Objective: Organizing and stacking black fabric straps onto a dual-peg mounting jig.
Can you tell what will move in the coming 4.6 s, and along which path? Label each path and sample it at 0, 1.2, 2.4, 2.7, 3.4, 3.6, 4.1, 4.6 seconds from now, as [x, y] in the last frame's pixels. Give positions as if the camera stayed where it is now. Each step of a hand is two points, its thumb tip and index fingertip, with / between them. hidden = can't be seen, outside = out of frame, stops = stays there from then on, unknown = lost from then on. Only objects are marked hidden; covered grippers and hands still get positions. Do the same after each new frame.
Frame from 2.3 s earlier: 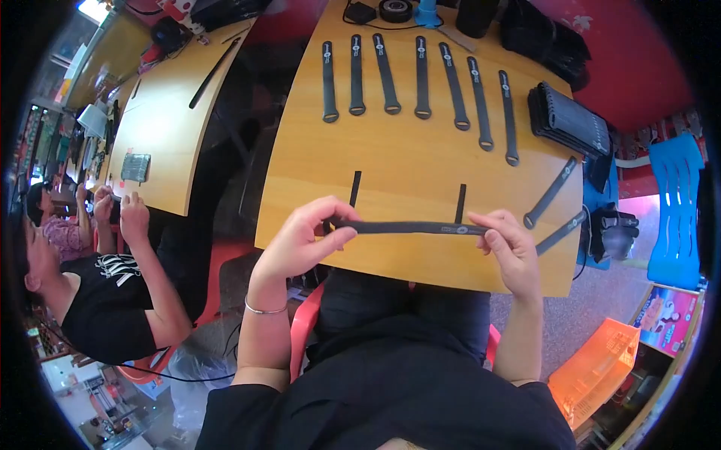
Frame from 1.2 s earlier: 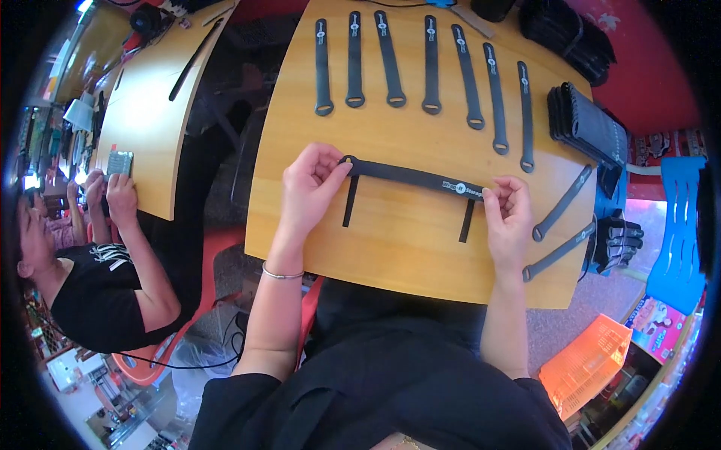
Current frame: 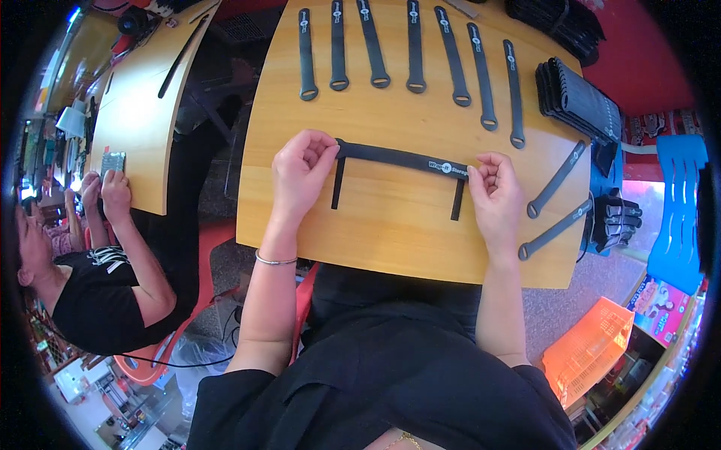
black fabric strap: [559, 228] [559, 228] [559, 228] [559, 228] [559, 228] [554, 231] [509, 257] [416, 223]
left hand: [336, 146]/[333, 144] [336, 146]/[332, 143] [335, 147]/[338, 142] [337, 153]/[344, 146] [399, 200]/[390, 147] [388, 190]/[374, 140] [477, 267]/[487, 228] [355, 207]/[359, 201]
right hand: [473, 166]/[481, 156] [470, 167]/[479, 157] [471, 169]/[479, 156] [479, 166]/[483, 155] [538, 229]/[547, 205] [550, 245]/[557, 222] [504, 261]/[508, 252] [481, 242]/[479, 230]

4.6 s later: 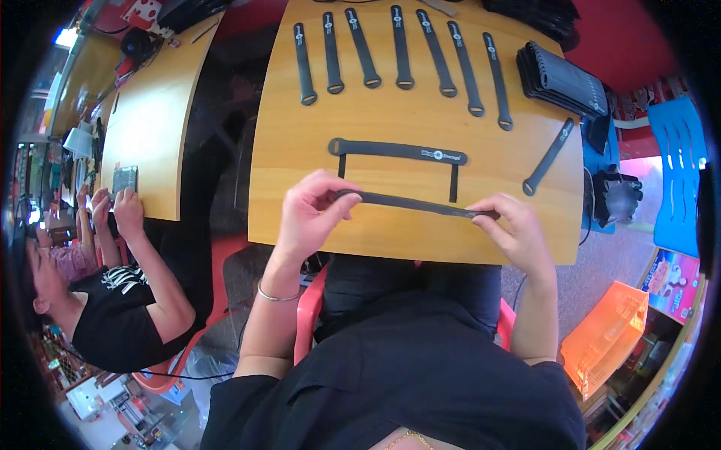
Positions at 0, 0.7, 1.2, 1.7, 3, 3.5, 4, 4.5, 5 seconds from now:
black fabric strap: [415, 205] [402, 159] [399, 154] [401, 153] [399, 161] [383, 237] [391, 199] [397, 153] [397, 155]
left hand: [358, 194]/[360, 189] [333, 157]/[330, 148] [331, 152]/[332, 145] [345, 159]/[342, 144] [354, 199]/[356, 197] [320, 244]/[312, 241] [333, 198]/[330, 189] [329, 159]/[327, 152] [332, 149]/[328, 149]
right hand: [479, 219]/[476, 209] [473, 171]/[477, 162] [476, 167]/[478, 159] [471, 177]/[471, 166] [421, 191]/[425, 153] [428, 206]/[422, 172] [462, 210]/[447, 198] [477, 165]/[476, 152] [475, 163]/[469, 150]

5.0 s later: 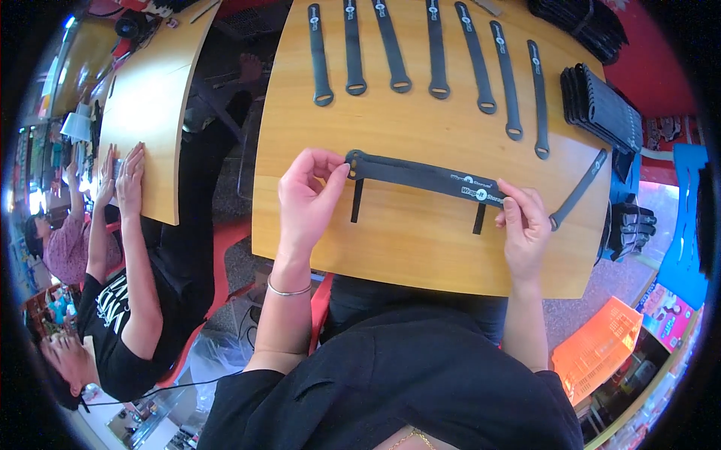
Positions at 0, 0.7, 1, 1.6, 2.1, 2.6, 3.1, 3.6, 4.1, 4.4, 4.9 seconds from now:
right hand: [506, 196]/[502, 181] [503, 194]/[515, 189] [501, 194]/[516, 194] [499, 194]/[515, 199] [497, 193]/[514, 198] [496, 191]/[512, 194] [492, 190]/[511, 193] stops

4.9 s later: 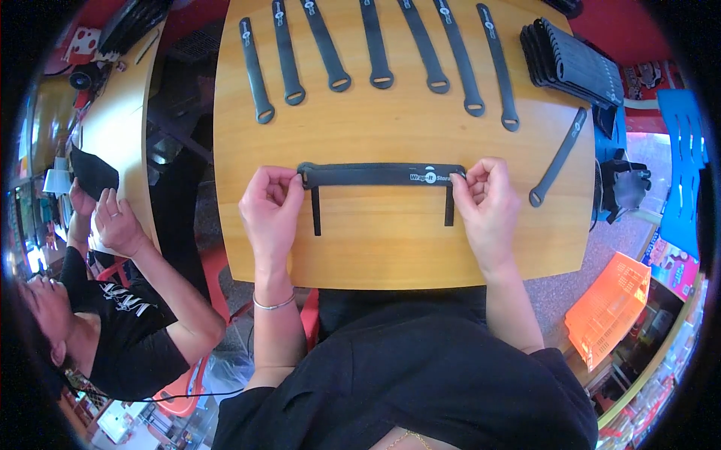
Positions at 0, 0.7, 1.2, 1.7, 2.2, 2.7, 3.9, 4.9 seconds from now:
black fabric strap: [560, 157] [560, 157] [560, 157] [560, 157] [560, 157] [563, 182] [383, 194] [379, 181]
left hand: [299, 176]/[295, 174] [297, 176]/[294, 173] [298, 178]/[293, 171] [375, 216]/[360, 161] [399, 225]/[378, 162] [448, 267]/[455, 237] [302, 188]/[308, 176] [303, 178]/[301, 171]
right hand: [457, 173]/[476, 171] [459, 174]/[474, 166] [468, 167]/[472, 154] [412, 233]/[420, 175] [445, 211]/[456, 158] [549, 195]/[558, 183] [467, 199]/[461, 185] [467, 180]/[479, 164]

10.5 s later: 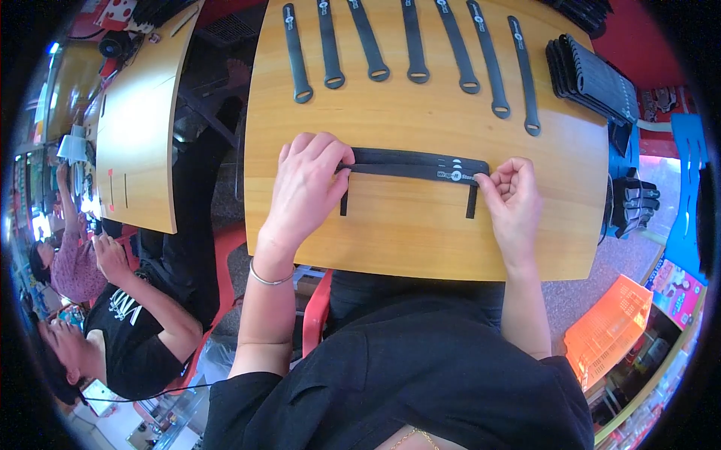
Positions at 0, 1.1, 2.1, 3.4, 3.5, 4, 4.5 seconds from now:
black fabric strap: [526, 74] [526, 74] [526, 74] [526, 74] [526, 73] [539, 71] [575, 173]
left hand: [346, 168]/[350, 158] [348, 167]/[347, 149] [354, 185]/[347, 151] [487, 243]/[484, 172] [485, 242]/[484, 172] [493, 218]/[502, 166] [473, 212]/[471, 203]
right hand: [483, 173]/[503, 167] [482, 173]/[502, 167] [484, 172]/[501, 164] [537, 127]/[553, 116] [535, 117]/[552, 106] [535, 105]/[542, 98] [501, 209]/[509, 184]

